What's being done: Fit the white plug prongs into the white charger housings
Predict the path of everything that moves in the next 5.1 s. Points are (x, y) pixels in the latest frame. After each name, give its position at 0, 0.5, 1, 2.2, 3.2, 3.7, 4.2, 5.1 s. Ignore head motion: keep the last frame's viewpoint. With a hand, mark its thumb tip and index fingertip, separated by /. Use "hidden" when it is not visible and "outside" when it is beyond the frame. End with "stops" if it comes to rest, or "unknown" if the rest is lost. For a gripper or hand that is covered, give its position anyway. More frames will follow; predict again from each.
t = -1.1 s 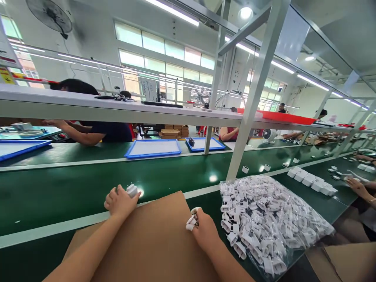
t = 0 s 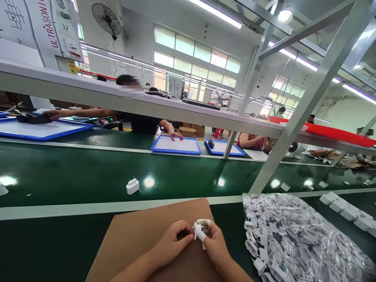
white plug prong insert: (198, 232) (198, 236) (197, 238) (194, 239) (195, 238) (190, 234) (196, 229) (216, 217)
white charger housing: hidden (235, 186) (235, 186) (235, 186) (235, 186) (235, 186) (235, 186) (202, 226)
right hand: (194, 233)/(197, 225) (194, 235)/(195, 232) (192, 236)/(193, 233) (192, 238)/(192, 234) (191, 240)/(192, 232) (191, 246)/(192, 232) (198, 232)/(199, 227) (216, 217)/(213, 212)

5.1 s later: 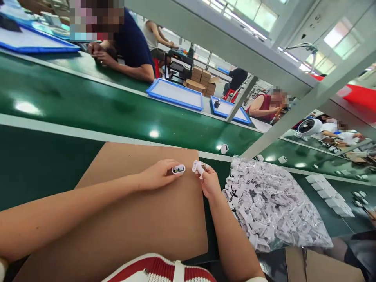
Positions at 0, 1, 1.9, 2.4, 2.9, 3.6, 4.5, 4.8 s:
white plug prong insert: (197, 167) (145, 176) (172, 148) (152, 128) (111, 122) outside stops
white charger housing: (179, 168) (143, 179) (170, 152) (151, 132) outside stops
white charger housing: (224, 149) (224, 149) (224, 149) (224, 149) (224, 149) (171, 138) (166, 159) (164, 176)
white plug prong insert: hidden hidden hidden hidden hidden hidden (131, 190) (128, 179)
left hand: (181, 174)/(184, 170) (175, 186)/(173, 186) (173, 155)/(171, 149) (163, 133)/(148, 122) unknown
right hand: (197, 166)/(196, 163) (182, 184)/(172, 182) (237, 206)/(235, 195) (247, 187)/(251, 184) (244, 183)/(249, 181) (233, 192)/(229, 186) (170, 183)/(178, 169) (170, 179)/(173, 173)

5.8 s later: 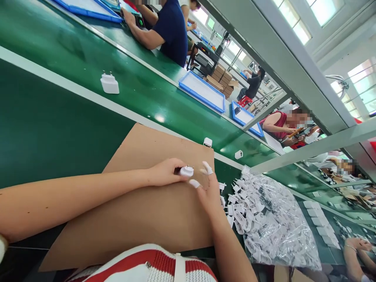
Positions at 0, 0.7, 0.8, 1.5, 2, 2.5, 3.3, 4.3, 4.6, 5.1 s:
white charger housing: (186, 172) (188, 124) (187, 122) (179, 119) stops
white plug prong insert: (187, 169) (188, 121) (187, 119) (182, 116) stops
white charger housing: (208, 142) (208, 142) (208, 142) (205, 156) (199, 168) (186, 166) hidden (165, 114) stops
white plug prong insert: hidden (220, 185) (221, 183) (215, 183) (209, 177) (191, 166) hidden (166, 109) stops
white charger housing: (239, 154) (239, 154) (239, 154) (239, 154) (239, 154) (239, 154) (239, 154) (203, 147) (199, 183) (192, 180)
white plug prong insert: hidden hidden hidden hidden hidden hidden hidden (213, 194) (215, 191) (199, 178)
left hand: (188, 174)/(187, 171) (187, 126)/(183, 118) (187, 126)/(183, 111) (205, 150)/(197, 153) (198, 173)/(197, 168) (196, 174)/(188, 172) unknown
right hand: (196, 179)/(200, 164) (211, 182)/(217, 172) (210, 181)/(214, 172) (203, 187)/(204, 178) (209, 179)/(206, 177) (201, 172)/(193, 166) (227, 190)/(223, 183) (208, 200)/(207, 192) (215, 195)/(212, 184) (200, 186)/(202, 171)

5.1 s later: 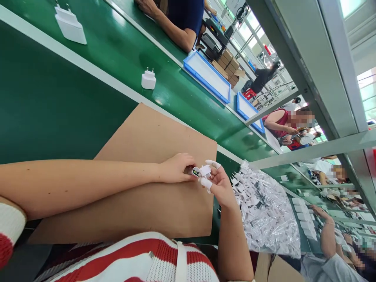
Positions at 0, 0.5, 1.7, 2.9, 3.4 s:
white charger housing: (196, 172) (195, 173) (195, 172) (188, 112) (178, 99)
white plug prong insert: (205, 171) (202, 173) (200, 172) (190, 108) (181, 93)
left hand: (197, 179)/(195, 172) (196, 179)/(196, 173) (197, 180)/(194, 174) (190, 119)/(189, 113) (215, 136)/(206, 132)
right hand: (203, 178)/(205, 163) (201, 173)/(200, 168) (208, 177)/(202, 178) (210, 173)/(215, 164) (252, 181)/(234, 166)

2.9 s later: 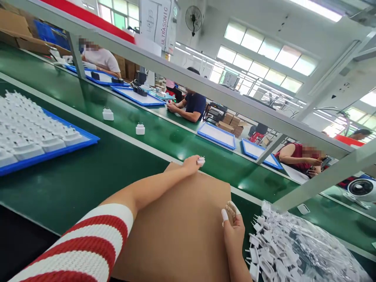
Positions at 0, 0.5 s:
white charger housing: (201, 162) (193, 156)
white plug prong insert: (201, 159) (194, 153)
left hand: (203, 167)/(202, 163) (220, 175)/(215, 174)
right hand: (224, 211)/(230, 203) (261, 212)/(242, 199)

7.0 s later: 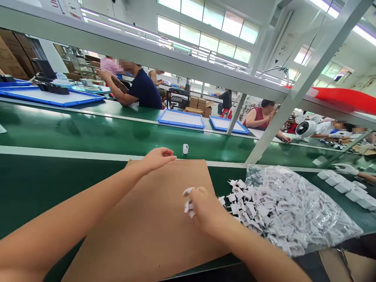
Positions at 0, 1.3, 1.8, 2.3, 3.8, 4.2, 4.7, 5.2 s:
white charger housing: (186, 149) (179, 187) (173, 188) (171, 187) (174, 149) (166, 148) (155, 145) (155, 145)
white plug prong insert: (190, 204) (168, 169) (155, 175) (154, 176) (174, 146) (166, 144) (154, 142) (154, 142)
white charger housing: (256, 155) (256, 155) (256, 155) (256, 155) (256, 155) (256, 155) (205, 152) (191, 191)
white plug prong insert: hidden hidden hidden hidden (219, 194) (201, 189) (206, 179) (193, 185)
left hand: (177, 157)/(172, 155) (183, 197)/(186, 192) (183, 197)/(185, 195) (183, 197)/(184, 196) (178, 153)/(174, 151) (185, 145)/(177, 138) (206, 155)/(205, 154) (193, 199)/(193, 193)
right hand: (194, 209)/(183, 198) (192, 180)/(191, 184) (187, 188)/(183, 184) (186, 188)/(182, 185) (223, 198)/(218, 190) (203, 189)/(197, 187) (205, 178)/(206, 177) (198, 186)/(196, 183)

